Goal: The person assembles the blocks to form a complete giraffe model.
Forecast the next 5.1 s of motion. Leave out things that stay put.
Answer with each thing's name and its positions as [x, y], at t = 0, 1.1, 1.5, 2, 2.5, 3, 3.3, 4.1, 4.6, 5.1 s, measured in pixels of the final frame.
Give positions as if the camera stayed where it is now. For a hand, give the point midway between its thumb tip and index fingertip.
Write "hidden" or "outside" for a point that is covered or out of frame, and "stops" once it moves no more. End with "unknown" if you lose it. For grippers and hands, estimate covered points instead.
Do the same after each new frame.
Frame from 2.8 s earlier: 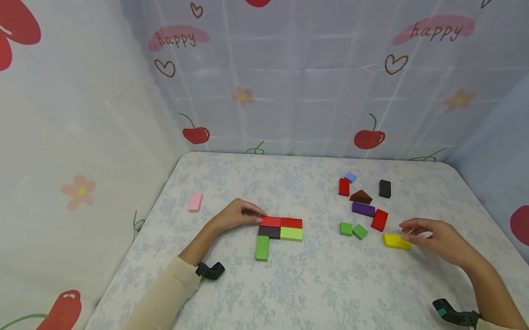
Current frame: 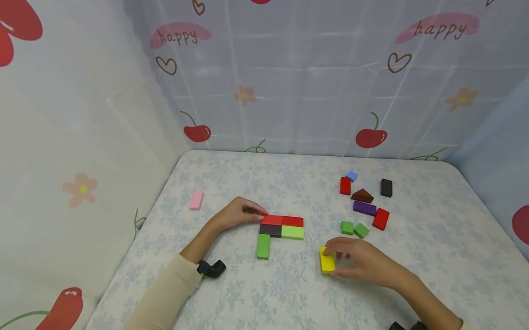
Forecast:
yellow rectangular block: [327, 260] [308, 257] [308, 257] [304, 255] [301, 252] stops
right hand: [330, 265] [311, 263] [313, 264] [309, 262] [305, 258] [304, 257] [304, 257] [304, 257] [317, 244] [356, 228]

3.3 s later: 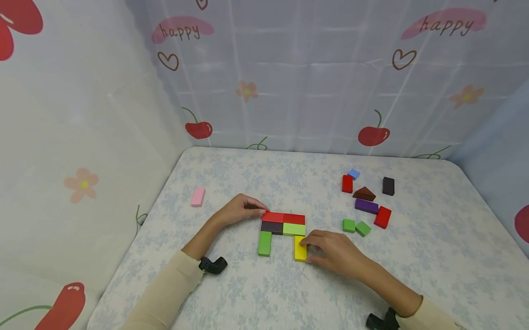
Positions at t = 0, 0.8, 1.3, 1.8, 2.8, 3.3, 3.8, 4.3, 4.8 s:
small green square block: [363, 228] [363, 228] [363, 228] [363, 228] [362, 228] [363, 228] [340, 242] [320, 269] [315, 271]
right hand: [305, 254] [305, 254] [318, 241] [357, 226] [365, 233] [366, 232] [345, 248] [323, 271] [319, 275]

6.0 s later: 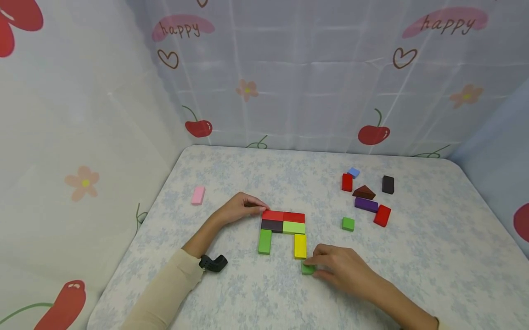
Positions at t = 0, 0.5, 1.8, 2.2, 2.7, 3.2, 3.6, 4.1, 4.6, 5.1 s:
small green square block: [348, 224] [348, 224] [348, 224] [349, 223] [347, 224] [343, 222] [323, 226] [290, 252] [276, 266] [273, 268]
right hand: [311, 271] [305, 268] [347, 233] [352, 229] [349, 227] [346, 225] [327, 232] [293, 257] [279, 270] [277, 272]

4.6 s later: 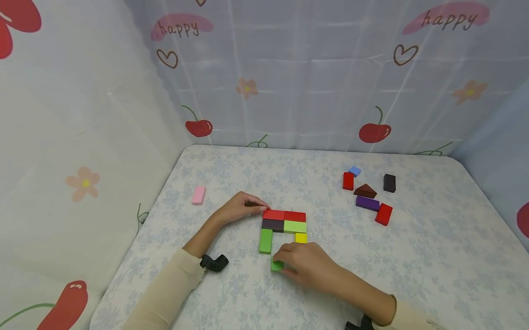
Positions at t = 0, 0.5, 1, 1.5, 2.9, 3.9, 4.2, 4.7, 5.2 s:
small green square block: [276, 265] [273, 267] [272, 266] [267, 265] [265, 259] stops
right hand: [280, 269] [278, 271] [277, 271] [272, 269] [271, 264] [267, 264] [267, 263] [286, 226] [344, 182]

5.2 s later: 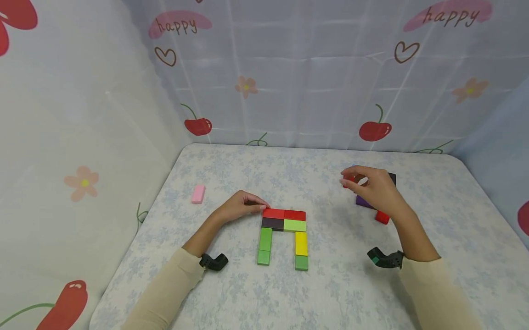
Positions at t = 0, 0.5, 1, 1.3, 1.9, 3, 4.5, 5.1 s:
purple rectangular block: [363, 202] [363, 202] [366, 201] [360, 204] [348, 207] [314, 217] stops
right hand: [344, 181] [372, 195] [372, 203] [364, 203] [350, 209] [314, 222] [349, 181] [340, 182]

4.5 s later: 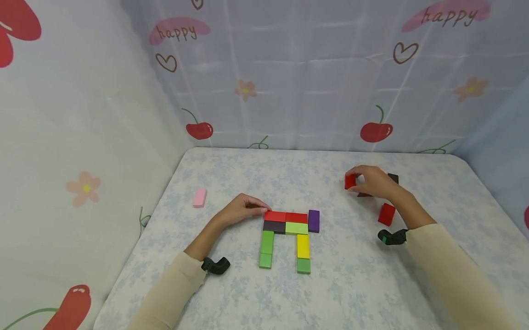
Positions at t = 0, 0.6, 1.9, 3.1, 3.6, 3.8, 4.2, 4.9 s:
red rectangular block: [350, 182] [340, 181] [315, 196] [314, 202] stops
right hand: [350, 182] [342, 184] [318, 193] [316, 199] [316, 200] [317, 200] [329, 193] [378, 178]

